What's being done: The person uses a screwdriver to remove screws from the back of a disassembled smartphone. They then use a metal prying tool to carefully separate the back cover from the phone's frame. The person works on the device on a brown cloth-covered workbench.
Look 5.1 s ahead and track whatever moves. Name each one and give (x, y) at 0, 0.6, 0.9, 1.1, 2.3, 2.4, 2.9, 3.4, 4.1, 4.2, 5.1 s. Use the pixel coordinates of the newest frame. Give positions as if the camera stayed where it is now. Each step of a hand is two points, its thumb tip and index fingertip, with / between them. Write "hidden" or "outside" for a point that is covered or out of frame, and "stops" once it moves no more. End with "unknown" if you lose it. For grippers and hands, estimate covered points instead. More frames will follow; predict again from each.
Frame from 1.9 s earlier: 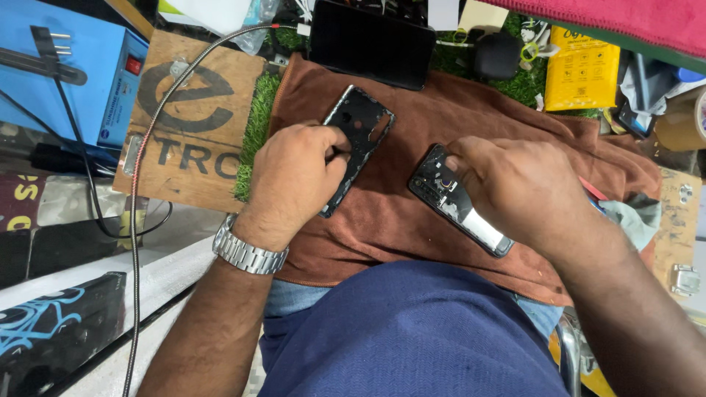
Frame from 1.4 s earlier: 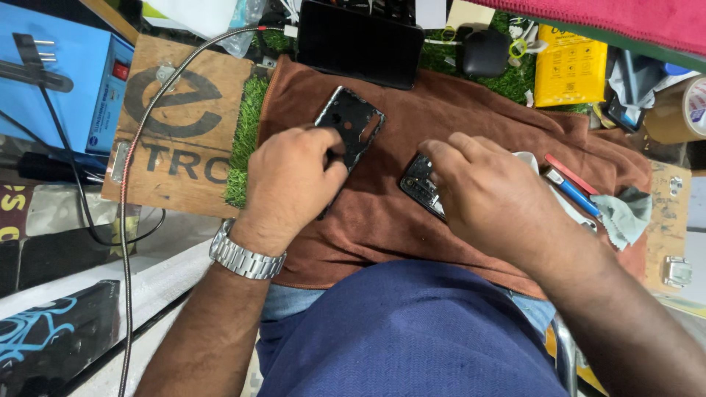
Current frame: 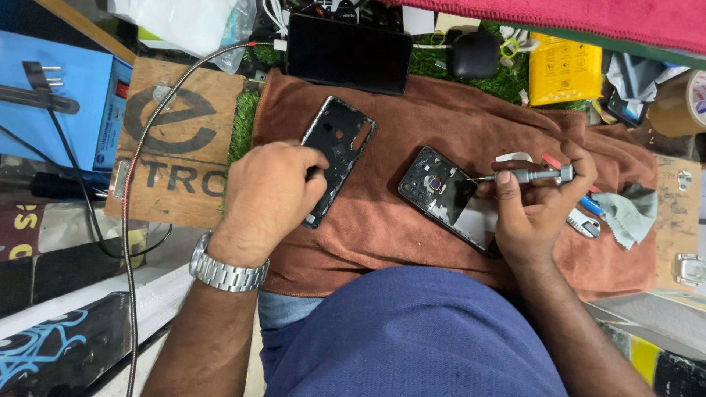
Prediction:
grey precision screwdriver: (525, 175) (528, 179) (520, 193) (520, 215) (503, 199) (506, 186) (480, 188) hidden hidden hidden hidden
left hand: (319, 176)/(322, 169) (334, 150)/(330, 149) (421, 204)/(411, 202) (429, 214)/(442, 203) (448, 219)/(440, 181) (437, 209)/(428, 171) (419, 194)/(415, 166) (415, 194)/(411, 161) (328, 168)/(328, 163) (334, 171)/(335, 164) (369, 155)/(355, 150)
right hand: (505, 174)/(560, 151) (509, 176)/(565, 155) (498, 192)/(554, 166) (487, 217)/(552, 189) (479, 207)/(538, 173) (484, 192)/(550, 155) (465, 199)/(492, 162) (462, 197)/(467, 178) (466, 192)/(446, 171) (458, 186)/(467, 180) (461, 194)/(446, 177)

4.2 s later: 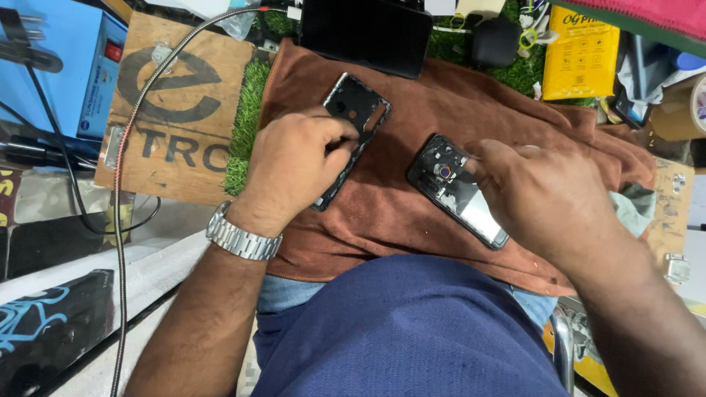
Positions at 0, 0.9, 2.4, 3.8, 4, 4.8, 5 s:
grey precision screwdriver: hidden hidden (488, 180) (500, 126) (480, 125) (464, 125) (460, 126)
left hand: (353, 145)/(353, 138) (392, 131)/(377, 124) (437, 179)/(430, 172) (439, 187)/(427, 161) (399, 153)/(402, 121) (332, 125)/(332, 121) (340, 130)/(336, 125)
right hand: (480, 170)/(488, 165) (484, 178)/(471, 160) (486, 193)/(502, 163) (485, 132)/(537, 82) (494, 129)/(489, 113) (471, 126)/(495, 123) (467, 121)/(491, 127)

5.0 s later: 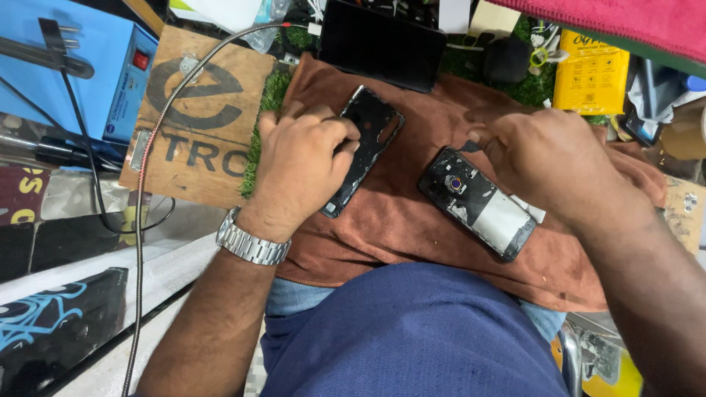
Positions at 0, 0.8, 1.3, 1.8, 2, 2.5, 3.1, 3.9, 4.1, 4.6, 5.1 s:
grey precision screwdriver: (472, 146) (474, 144) (513, 151) (494, 194) (492, 192) (480, 190) (471, 180) (472, 175) hidden hidden hidden
left hand: (356, 145)/(352, 141) (362, 167)/(355, 161) (358, 163)/(349, 163) (416, 164)/(401, 164) (430, 189)/(427, 180) (425, 187)/(419, 181) (419, 186)/(414, 179) (404, 179)/(395, 175) (405, 180)/(402, 173) (396, 184)/(395, 173) (401, 180)/(395, 175)
right hand: (479, 141)/(502, 148) (480, 135)/(475, 125) (523, 135)/(533, 143) (508, 184)/(511, 175) (509, 184)/(514, 174) (489, 188)/(500, 175) (457, 194)/(492, 148) (459, 181)/(489, 152) (453, 205)/(449, 184) (456, 187)/(459, 175) (431, 182)/(429, 171)

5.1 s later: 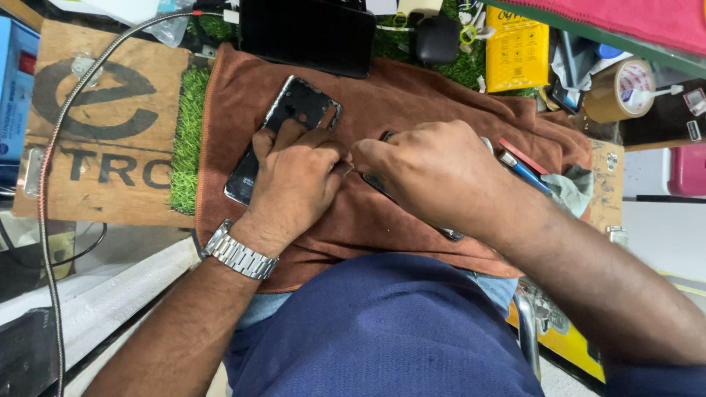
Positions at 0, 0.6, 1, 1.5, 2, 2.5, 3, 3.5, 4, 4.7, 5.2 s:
grey precision screwdriver: hidden hidden (400, 157) (404, 162) (404, 164) (454, 177) (442, 179) hidden hidden hidden (471, 181)
left hand: (346, 167)/(339, 163) (343, 178)/(342, 170) (363, 177)/(356, 174) (365, 175)/(357, 175) (366, 178)/(360, 172) (383, 201)/(377, 155) (379, 198)/(366, 161) (267, 117)/(272, 108) (287, 136)/(284, 128) (293, 160)/(291, 159) (383, 189)/(377, 183)
right hand: (372, 168)/(369, 156) (354, 194)/(363, 167) (401, 156)/(395, 133) (404, 164)/(401, 142) (397, 179)/(396, 136) (444, 184)/(472, 140) (433, 188)/(446, 145) (436, 215)/(409, 172) (417, 192)/(416, 144) (417, 204)/(393, 169) (442, 170)/(442, 159)

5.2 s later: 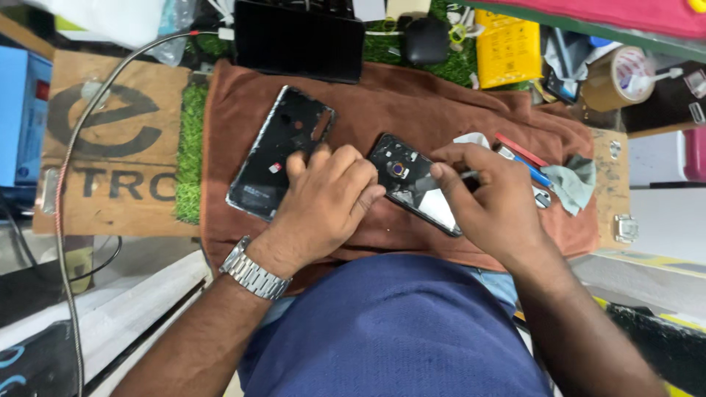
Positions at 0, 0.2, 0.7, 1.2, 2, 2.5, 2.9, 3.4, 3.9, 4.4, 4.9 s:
grey precision screwdriver: (463, 175) (443, 182) (435, 192) (436, 187) (453, 159) (427, 149) (416, 154) hidden hidden hidden (445, 146)
left hand: (378, 190)/(372, 184) (386, 197)/(383, 190) (387, 204)/(380, 195) (385, 196)/(379, 192) (323, 141)/(314, 149) (246, 115)/(240, 136) (294, 158)/(295, 148) (303, 161)/(302, 152) (288, 152)/(289, 137) (297, 159)/(295, 147) (299, 157)/(306, 152)
right hand: (434, 168)/(433, 157) (445, 170)/(444, 163) (433, 188)/(433, 171) (439, 193)/(437, 174) (454, 167)/(454, 151) (437, 154)/(424, 114) (418, 147)/(427, 133) (420, 145)/(424, 133) (426, 145)/(433, 127) (424, 138)/(427, 139) (428, 139)/(437, 116)

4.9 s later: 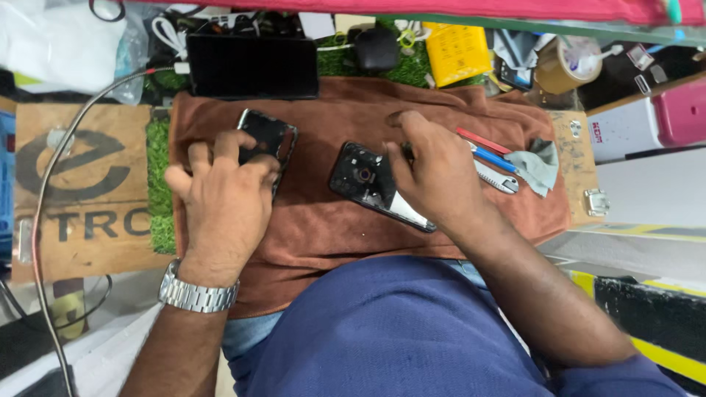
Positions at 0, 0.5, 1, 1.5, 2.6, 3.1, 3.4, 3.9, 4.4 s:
grey precision screwdriver: (406, 150) (473, 187) (411, 157) (422, 180) (409, 151) (401, 148) hidden hidden hidden
opened smartphone with exposed battery: (384, 187) (385, 191) (357, 200) (348, 210) (355, 206) (355, 205) (344, 205) stops
left hand: (269, 179)/(275, 174) (334, 189)/(327, 181) (359, 217)/(343, 215) (381, 179)/(376, 176) (380, 184)/(376, 166) (378, 186)/(370, 162) (321, 118)/(320, 98) (291, 82)/(303, 30) (291, 90)/(324, 42)
right hand: (389, 146)/(393, 123) (487, 182)/(491, 163) (421, 153)/(436, 122) (428, 178)/(448, 154) (402, 166)/(421, 126) (384, 161)/(399, 133) (392, 155)/(399, 137) (403, 173)/(396, 134) (406, 173)/(402, 132)

